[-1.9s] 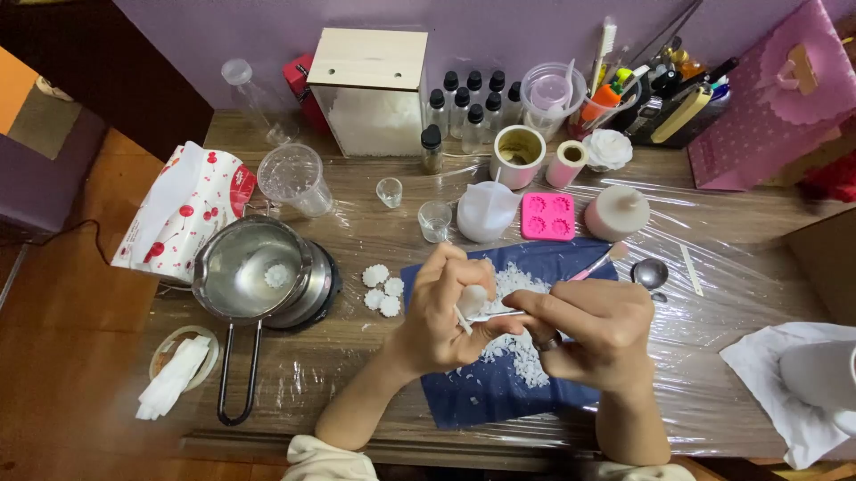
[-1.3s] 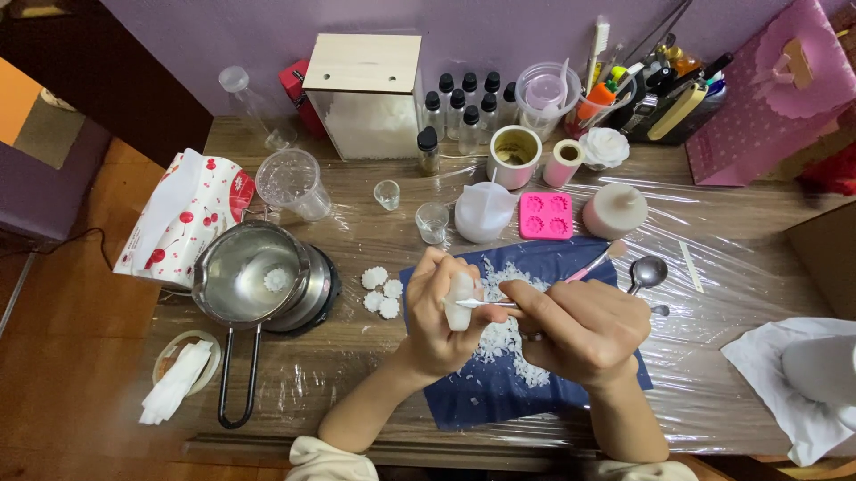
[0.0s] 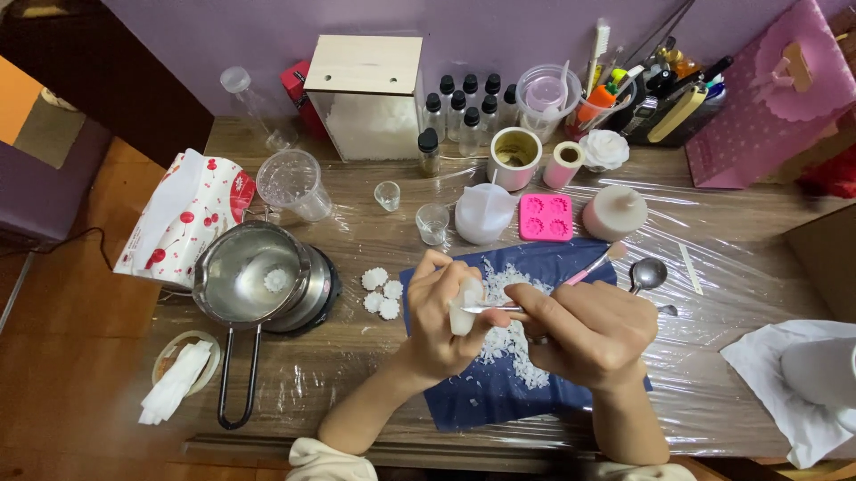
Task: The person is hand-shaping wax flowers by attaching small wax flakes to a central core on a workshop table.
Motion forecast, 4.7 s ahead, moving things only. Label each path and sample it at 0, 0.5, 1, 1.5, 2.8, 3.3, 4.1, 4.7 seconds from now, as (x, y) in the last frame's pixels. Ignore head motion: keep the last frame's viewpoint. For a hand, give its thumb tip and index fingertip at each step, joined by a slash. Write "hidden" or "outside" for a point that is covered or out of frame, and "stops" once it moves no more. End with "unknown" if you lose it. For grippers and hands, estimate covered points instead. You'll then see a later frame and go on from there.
white wax piece: (464, 306) (457, 334) (447, 294) (446, 297) (458, 263) (480, 262) (464, 259) (454, 265)
thin metal carving tool: (507, 309) (507, 315) (513, 290) (515, 293) (511, 275) (511, 274) (514, 282) (506, 297)
left hand: (509, 326)/(476, 307) (516, 344)/(469, 334) (493, 285)/(492, 284) (503, 289)/(487, 294) (449, 262)/(465, 233) (496, 282)/(494, 234) (468, 286)/(472, 227) (441, 283)/(491, 235)
right hand: (528, 302)/(518, 305) (533, 306)/(520, 301) (532, 286)/(518, 282) (528, 287)/(519, 276) (523, 281)/(507, 275) (525, 277)/(503, 266) (533, 281)/(513, 265) (516, 300)/(505, 291)

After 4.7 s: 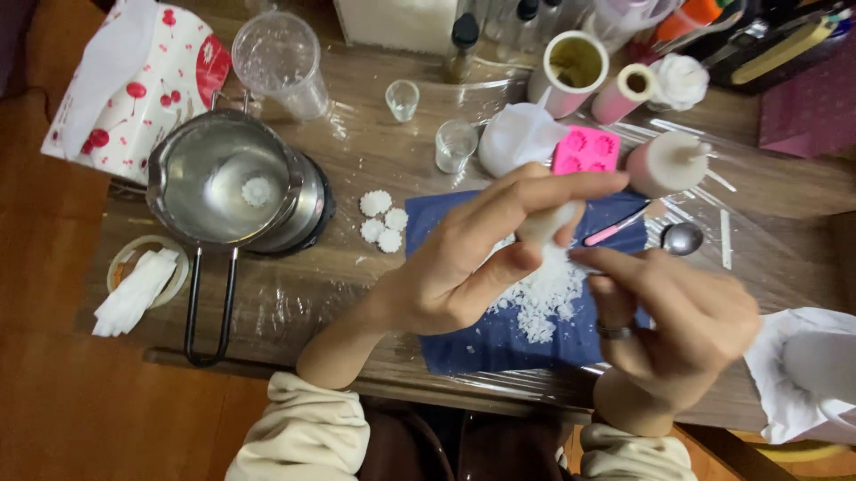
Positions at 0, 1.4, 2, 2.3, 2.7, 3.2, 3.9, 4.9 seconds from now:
white wax piece: (548, 223) (546, 258) (548, 265) (545, 274) (556, 240) (571, 249) (566, 257) (551, 287)
thin metal carving tool: (583, 266) (572, 277) (576, 275) (578, 277) (587, 266) (612, 259) (594, 275) (581, 298)
left hand: (534, 252)/(608, 185) (588, 320)/(590, 219) (598, 299)/(578, 248) (603, 304)/(577, 267) (565, 270)/(574, 210) (606, 293)/(625, 209) (602, 338)/(616, 235) (599, 313)/(602, 266)
right hand: (603, 275)/(577, 255) (599, 291)/(572, 261) (631, 281)/(588, 247) (648, 281)/(594, 261) (610, 265)/(595, 248) (640, 268)/(619, 243) (613, 279)/(593, 263) (612, 285)/(578, 284)

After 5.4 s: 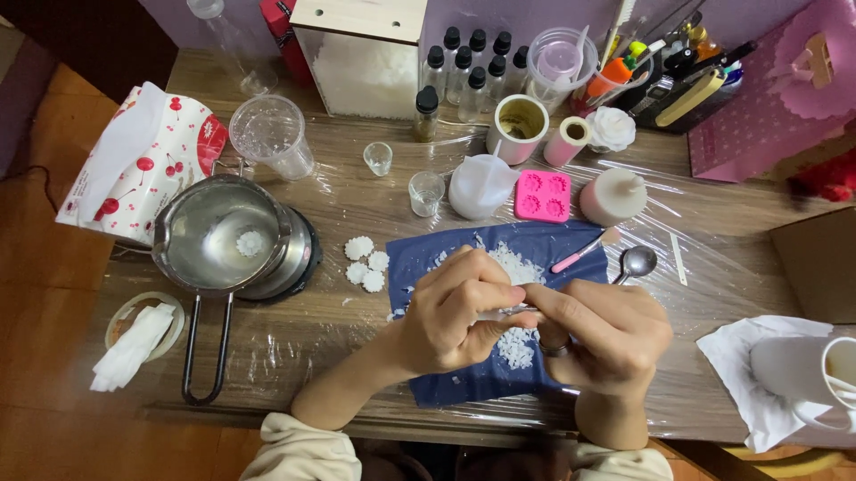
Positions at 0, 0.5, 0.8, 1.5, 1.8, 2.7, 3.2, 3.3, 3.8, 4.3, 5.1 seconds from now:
white wax piece: (492, 313) (474, 277) (466, 265) (472, 265) (466, 261) (498, 278) (440, 253) (446, 248) (482, 241) (490, 242) (489, 285)
thin metal carving tool: (515, 311) (526, 277) (520, 274) (521, 278) (528, 279) (531, 278) (483, 290) (508, 299) (572, 313) (544, 283) (511, 309)
left hand: (535, 318)/(526, 300) (517, 270)/(512, 272) (512, 253)/(495, 266) (525, 263)/(495, 273) (522, 261)/(488, 271) (527, 344)/(548, 256) (426, 244)/(462, 232) (445, 263)/(461, 224) (499, 251)/(525, 226) (473, 242)/(511, 194) (532, 332)/(518, 259)
right hand: (535, 305)/(524, 303) (544, 271)/(532, 279) (546, 274)/(526, 261) (534, 290)/(530, 267) (551, 292)/(540, 266) (550, 289)/(540, 283) (497, 297)/(489, 286) (502, 301)/(508, 280) (535, 268)/(533, 260) (561, 290)/(538, 269) (542, 314)/(510, 299)

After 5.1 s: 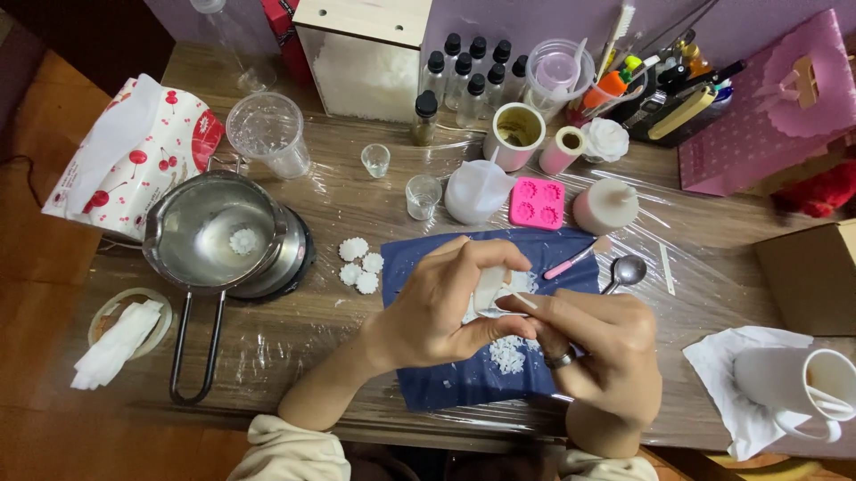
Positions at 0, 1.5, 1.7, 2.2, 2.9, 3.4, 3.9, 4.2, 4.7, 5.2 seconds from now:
white wax piece: (488, 290) (473, 282) (470, 283) (453, 273) (481, 287) (483, 283) (473, 268) (469, 268) (450, 265) (470, 288)
thin metal carving tool: (508, 314) (503, 278) (507, 273) (517, 277) (504, 309) (513, 290) (508, 277) (504, 273) (530, 274) (501, 315)
left hand: (530, 338)/(517, 264) (520, 281)/(495, 277) (522, 273)/(493, 272) (503, 259)/(496, 263) (525, 340)/(504, 283) (537, 311)/(502, 283) (535, 293)/(484, 270) (534, 285)/(482, 272) (525, 311)/(471, 268) (525, 347)/(490, 267)
right hand: (539, 320)/(508, 304) (556, 278)/(518, 275) (558, 274)/(519, 268) (573, 267)/(530, 266) (552, 299)/(517, 295) (561, 288)/(522, 288) (559, 279)/(525, 277) (560, 277)/(524, 276) (564, 274)/(542, 272) (520, 325)/(506, 293)

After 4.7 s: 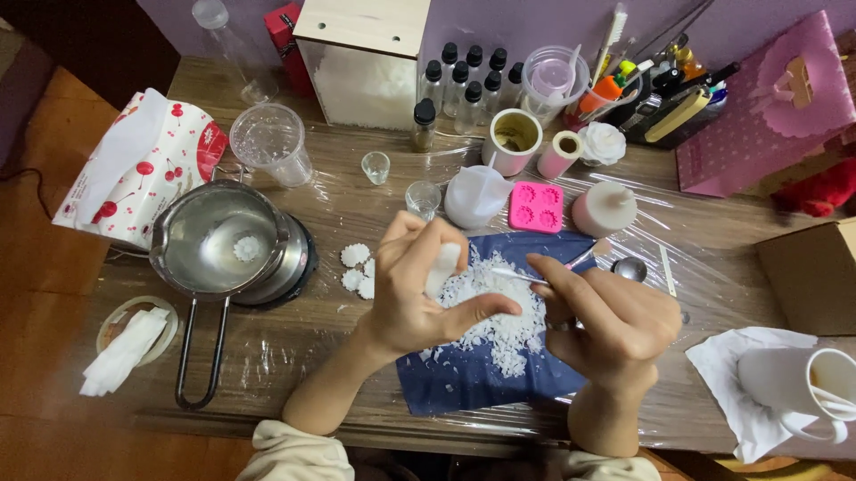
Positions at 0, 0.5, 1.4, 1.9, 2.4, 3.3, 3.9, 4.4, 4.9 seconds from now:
white wax piece: (443, 269) (463, 292) (474, 302) (474, 298) (465, 294) (493, 268) (488, 274) (474, 264) (488, 263)
thin metal carving tool: (522, 277) (494, 318) (509, 309) (498, 301) (494, 297) (521, 280) (509, 292) (505, 288) (516, 279)
left hand: (516, 313)/(463, 272) (517, 348)/(482, 271) (530, 335)/(484, 292) (533, 310)/(482, 301) (522, 306)/(470, 295) (509, 289)/(506, 246) (500, 300)/(511, 275) (462, 241)/(499, 254) (525, 317)/(524, 227)
right hand: (554, 276)/(534, 274) (513, 327)/(499, 295) (520, 315)/(514, 287) (555, 301)/(518, 289) (538, 298)/(515, 294) (544, 286)/(525, 269) (532, 292)/(516, 283) (521, 287)/(508, 283) (525, 279)/(511, 272)

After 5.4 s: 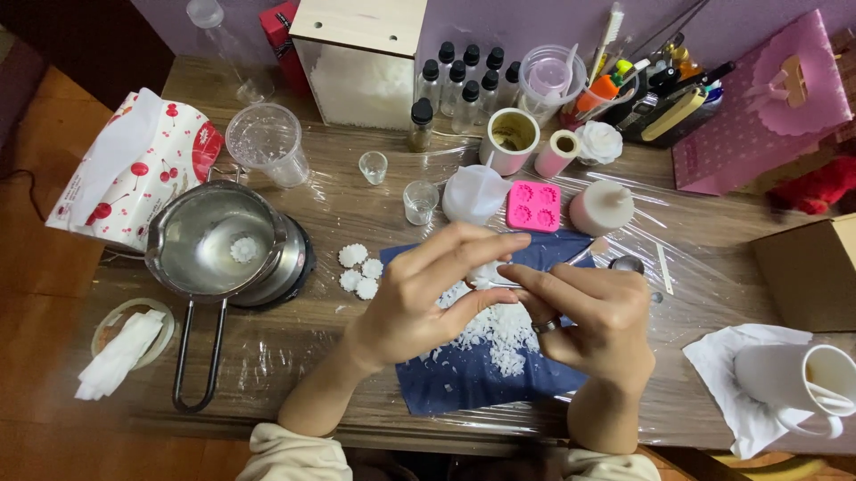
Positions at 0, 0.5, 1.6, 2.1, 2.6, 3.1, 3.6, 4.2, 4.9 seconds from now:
white wax piece: (486, 274) (487, 273) (461, 263) (482, 255) (485, 261) (485, 270) (492, 278) (478, 276) (487, 252)
thin metal carving tool: (507, 285) (510, 283) (523, 266) (532, 274) (517, 279) (512, 285) (515, 283) (512, 279) (515, 286)
left hand: (522, 289)/(530, 235) (524, 278)/(519, 236) (517, 281)/(510, 231) (506, 289)/(520, 248) (510, 289)/(526, 228) (517, 282)/(528, 232) (520, 277)/(527, 251) (517, 269)/(522, 244) (523, 294)/(513, 209)
right hand: (525, 280)/(509, 277) (531, 271)/(515, 278) (550, 253)/(533, 254) (563, 270)/(544, 262) (536, 279)/(517, 265) (533, 280)/(518, 274) (538, 272)/(522, 278) (544, 267)/(523, 279) (537, 284)/(524, 284)

